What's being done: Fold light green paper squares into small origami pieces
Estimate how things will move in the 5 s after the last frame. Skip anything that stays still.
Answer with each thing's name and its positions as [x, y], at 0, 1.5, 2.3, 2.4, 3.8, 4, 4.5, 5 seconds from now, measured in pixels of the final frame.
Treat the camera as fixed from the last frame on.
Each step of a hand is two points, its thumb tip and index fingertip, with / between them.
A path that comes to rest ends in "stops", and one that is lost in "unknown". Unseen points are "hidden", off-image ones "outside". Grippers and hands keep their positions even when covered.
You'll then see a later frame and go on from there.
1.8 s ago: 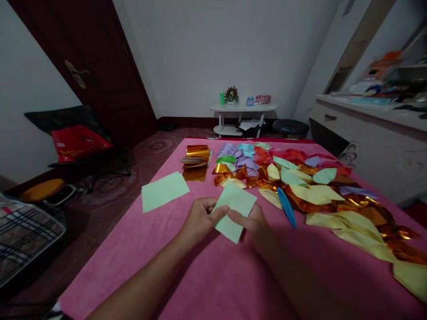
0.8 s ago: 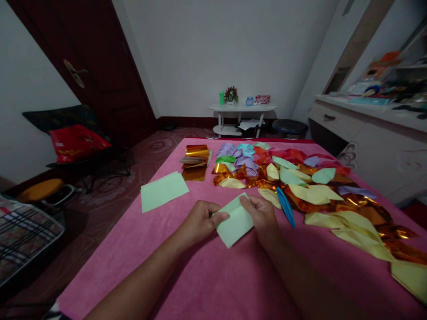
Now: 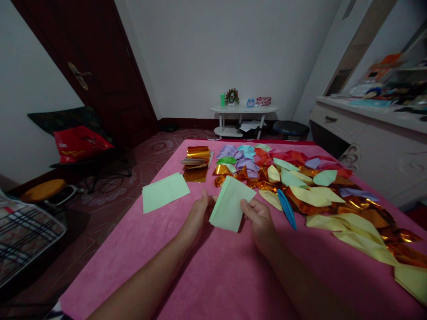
light green paper sheet: [231, 204] [230, 204] [220, 199] [220, 199] [224, 204] [224, 200] [225, 207] [225, 208]
right hand: [240, 201]/[234, 207] [239, 202]/[238, 209] [235, 209]/[231, 201] [233, 211]/[229, 202] [236, 208]/[231, 206] [237, 206]/[232, 202] stops

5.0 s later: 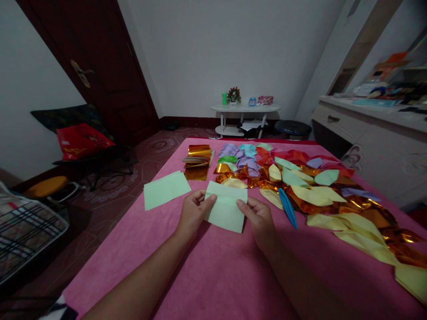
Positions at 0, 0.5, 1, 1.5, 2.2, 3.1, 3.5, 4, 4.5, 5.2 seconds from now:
light green paper sheet: [225, 206] [226, 208] [227, 208] [229, 210] [232, 213] [228, 209] [226, 201] stops
left hand: [218, 196]/[215, 197] [219, 198]/[211, 185] [222, 202]/[220, 196] [225, 205]/[223, 199] [229, 214]/[227, 216] [219, 200]/[211, 183] [217, 201]/[215, 190] [220, 203]/[219, 194] [219, 201]/[219, 199] [219, 200]/[220, 201]
right hand: [238, 201]/[232, 198] [240, 199]/[233, 198] [239, 199]/[236, 202] [238, 200]/[235, 198] [237, 201]/[235, 201] [242, 198]/[247, 193] [242, 201]/[247, 193] [238, 201]/[240, 193] [239, 202]/[239, 198] [238, 202]/[239, 200]

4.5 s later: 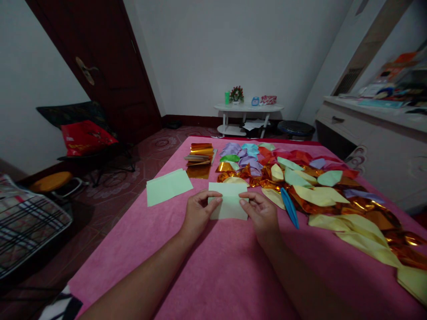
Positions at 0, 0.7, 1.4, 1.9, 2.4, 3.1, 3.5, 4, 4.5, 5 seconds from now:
left hand: [221, 198]/[221, 197] [221, 198]/[222, 199] [223, 200]/[222, 202] [220, 200]/[215, 192] [218, 199]/[218, 200] [219, 198]/[217, 194] [218, 197]/[214, 186] [219, 199]/[221, 196] [221, 198]/[222, 197] [220, 199]/[219, 189]

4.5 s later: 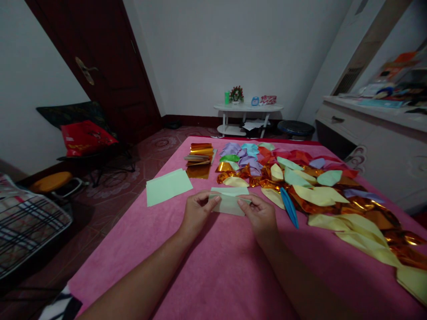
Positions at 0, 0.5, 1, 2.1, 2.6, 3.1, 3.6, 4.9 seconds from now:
light green paper sheet: [230, 201] [230, 196] [230, 194] [231, 206] [236, 187] [222, 190] [229, 204] [230, 202]
left hand: [221, 198]/[222, 197] [220, 199]/[219, 189] [216, 198]/[221, 198] [217, 194]/[218, 200] [213, 190]/[214, 195] [219, 195]/[218, 202] [228, 205]/[226, 208] [228, 203]/[227, 202]
right hand: [239, 200]/[237, 199] [239, 201]/[238, 199] [243, 200]/[242, 200] [244, 197]/[243, 195] [250, 200]/[245, 198] [232, 217]/[224, 207] [230, 206]/[234, 203] [235, 203]/[238, 205]

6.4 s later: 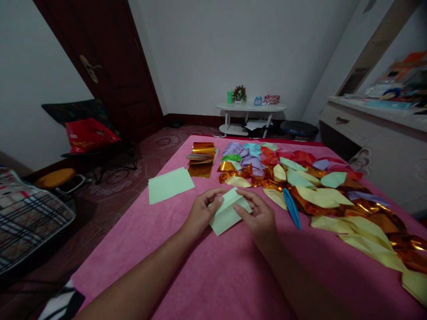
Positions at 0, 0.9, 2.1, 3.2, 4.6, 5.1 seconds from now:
light green paper sheet: [229, 211] [231, 215] [226, 188] [233, 188] [218, 187] [217, 213]
left hand: [226, 198]/[228, 193] [228, 202]/[232, 200] [225, 198]/[223, 194] [224, 198]/[225, 199] [206, 184]/[211, 183] [220, 198]/[224, 202]
right hand: [236, 205]/[238, 192] [240, 199]/[245, 191] [235, 202]/[244, 187] [243, 198]/[246, 189] [245, 199]/[250, 191] [241, 202]/[249, 183]

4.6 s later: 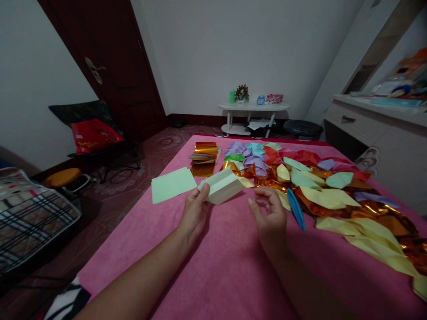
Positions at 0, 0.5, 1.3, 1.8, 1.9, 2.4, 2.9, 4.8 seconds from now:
light green paper sheet: [221, 187] [220, 213] [238, 227] [236, 212] [235, 212] [236, 204] [234, 203] [230, 212]
left hand: [209, 184]/[213, 183] [223, 198]/[226, 202] [229, 202]/[237, 205] [229, 200]/[218, 182] [228, 201]/[224, 189] [226, 195]/[224, 189] [227, 199]/[218, 186] unknown
right hand: [249, 200]/[254, 191] [244, 202]/[252, 183] [246, 211]/[247, 209] [251, 195]/[255, 188] [250, 196]/[252, 192] [243, 203]/[243, 200] [248, 198]/[246, 190] [245, 214]/[250, 227]

